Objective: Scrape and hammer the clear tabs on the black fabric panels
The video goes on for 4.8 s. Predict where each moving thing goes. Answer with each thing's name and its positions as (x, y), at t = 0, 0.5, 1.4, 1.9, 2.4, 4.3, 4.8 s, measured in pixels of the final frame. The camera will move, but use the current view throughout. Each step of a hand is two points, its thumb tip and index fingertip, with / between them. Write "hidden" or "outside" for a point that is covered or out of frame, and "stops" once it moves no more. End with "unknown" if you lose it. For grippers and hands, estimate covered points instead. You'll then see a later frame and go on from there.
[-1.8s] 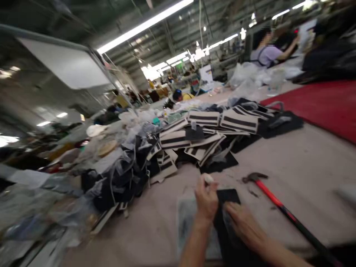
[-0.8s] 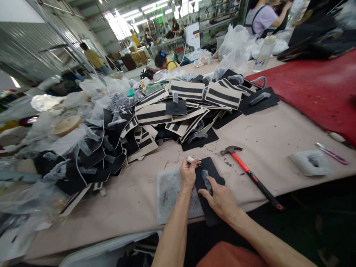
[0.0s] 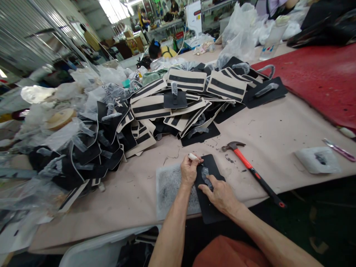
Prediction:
claw hammer with red and black handle: (250, 168) (250, 168) (233, 165) (239, 161) (248, 168) stops
small white-handled punch tool: (194, 158) (201, 161) (201, 161) (200, 161) (200, 161) (170, 166) (172, 163)
left hand: (198, 157)/(196, 157) (205, 163)/(205, 160) (203, 164)/(205, 162) (203, 164)/(205, 162) (204, 164)/(205, 157) (172, 166)/(178, 171) unknown
right hand: (202, 186)/(206, 178) (248, 171)/(250, 169) (235, 167)/(241, 172) (235, 165)/(241, 171) (220, 177)/(212, 168) (166, 159)/(165, 159) unknown

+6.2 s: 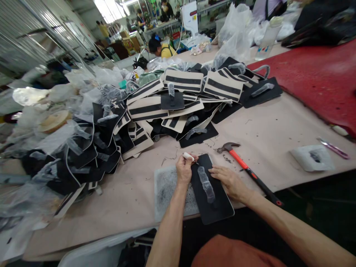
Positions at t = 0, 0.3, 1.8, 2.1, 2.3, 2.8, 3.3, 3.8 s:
claw hammer with red and black handle: (247, 169) (247, 169) (228, 164) (227, 164) (236, 159) (246, 172) stops
small white-handled punch tool: (189, 156) (190, 157) (197, 161) (197, 162) (196, 160) (196, 161) (199, 159) (179, 151)
black fabric panel with clear tab: (210, 189) (210, 189) (208, 193) (208, 193) (208, 193) (210, 193) (209, 189) (203, 192)
left hand: (192, 156)/(191, 155) (193, 157)/(193, 156) (199, 164)/(201, 163) (199, 164)/(201, 163) (199, 164)/(201, 163) (199, 165)/(202, 158) (204, 160)/(199, 160) (184, 153)/(183, 151)
right hand: (220, 179)/(210, 178) (220, 179)/(209, 178) (226, 165)/(235, 169) (226, 166)/(234, 169) (233, 162)/(240, 171) (211, 185)/(198, 181) (208, 183)/(199, 182) (207, 182)/(198, 177)

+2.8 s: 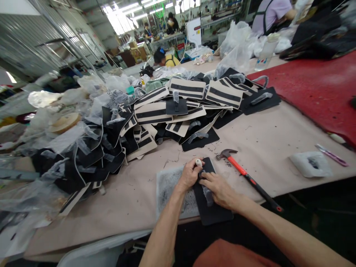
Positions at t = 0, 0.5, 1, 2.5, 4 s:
claw hammer with red and black handle: (246, 176) (246, 176) (246, 176) (246, 176) (243, 152)
small white-handled punch tool: (198, 163) (201, 161) (183, 151) (200, 162) (204, 161)
left hand: (201, 167)/(204, 160) (205, 162)/(200, 162) (187, 153)/(186, 152) (203, 163)/(203, 162) (207, 166)/(208, 163)
right hand: (212, 187)/(200, 182) (209, 185)/(200, 184) (208, 183)/(199, 178) (206, 185)/(205, 176) (234, 160)/(238, 166)

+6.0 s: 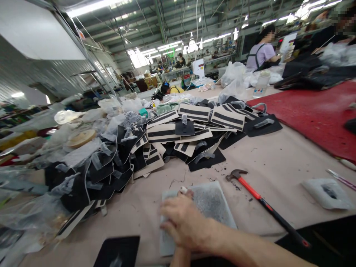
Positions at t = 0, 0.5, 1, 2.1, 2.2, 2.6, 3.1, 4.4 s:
claw hammer with red and black handle: (260, 200) (260, 200) (260, 200) (260, 200) (260, 200) (260, 200) (260, 200) (239, 180)
small white-handled punch tool: (184, 191) (184, 189) (182, 191) (201, 182) (201, 181) (200, 181) (207, 184) (209, 187)
black fabric panel with clear tab: (206, 158) (200, 161) (221, 211) (222, 219) (221, 218) (222, 218) (224, 220) (224, 220)
left hand: (184, 191)/(191, 193) (190, 188)/(190, 192) (186, 189)/(186, 189) (204, 182)/(204, 181) (205, 181)/(204, 181) (204, 181)/(203, 180) (211, 186)/(212, 184) (211, 187)/(213, 186)
right hand: (166, 212)/(162, 205) (205, 158)/(206, 157) (216, 200)/(214, 183) (215, 212)/(214, 199) (215, 213)/(214, 199) (215, 212)/(214, 199) (230, 204)/(228, 193) (237, 182)/(243, 189)

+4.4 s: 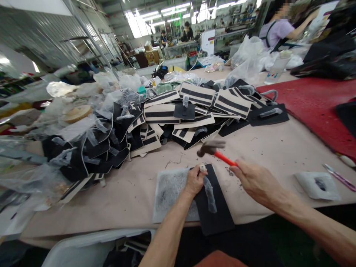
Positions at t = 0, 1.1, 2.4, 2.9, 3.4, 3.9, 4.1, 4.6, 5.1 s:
claw hammer with red and black handle: (234, 165) (251, 187) (251, 187) (251, 187) (251, 187) (251, 187) (251, 187) (251, 187) (250, 193)
small white-handled punch tool: (203, 169) (202, 167) (173, 158) (193, 159) (193, 161) (194, 162) (194, 162) (199, 162) (200, 165)
black fabric panel with clear tab: (212, 200) (212, 197) (209, 180) (208, 192) (208, 193) (208, 193) (208, 193) (208, 193) (209, 196)
left hand: (205, 170)/(206, 169) (204, 171)/(207, 168) (178, 157)/(176, 157) (197, 160)/(196, 158) (197, 161)/(195, 160) (198, 162)/(197, 162) (198, 162)/(197, 162) (202, 165)/(203, 165) (203, 168)/(204, 167)
right hand: (231, 167)/(237, 174) (207, 183)/(200, 177) (212, 181)/(212, 174) (203, 196)/(205, 183) (201, 195)/(204, 188) (202, 195)/(205, 188) (202, 195)/(205, 188) (210, 191)/(210, 182) (240, 184)/(242, 188)

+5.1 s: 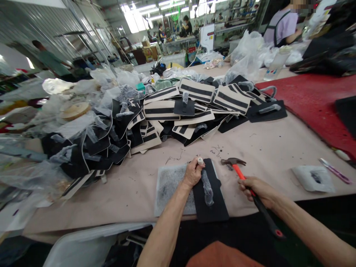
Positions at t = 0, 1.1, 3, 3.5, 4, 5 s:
claw hammer with red and black handle: (249, 188) (225, 168) (249, 180) stops
small white-handled punch tool: (200, 162) (200, 165) (170, 164) (170, 164) (170, 163) (192, 159)
black fabric panel with clear tab: (210, 191) (210, 191) (192, 160) hidden hidden hidden
black fabric panel with clear tab: (184, 107) (184, 107) (184, 107) (184, 107) (183, 114) (208, 192)
left hand: (203, 165)/(204, 164) (202, 166)/(204, 166) (174, 162)/(175, 165) (173, 163)/(176, 166) (172, 162)/(175, 164) (195, 159)/(194, 158)
right hand: (240, 180)/(241, 184) (224, 167)/(230, 172) (198, 146)/(197, 146) (168, 123)/(169, 120) (177, 104)/(178, 107) (202, 186)/(204, 182)

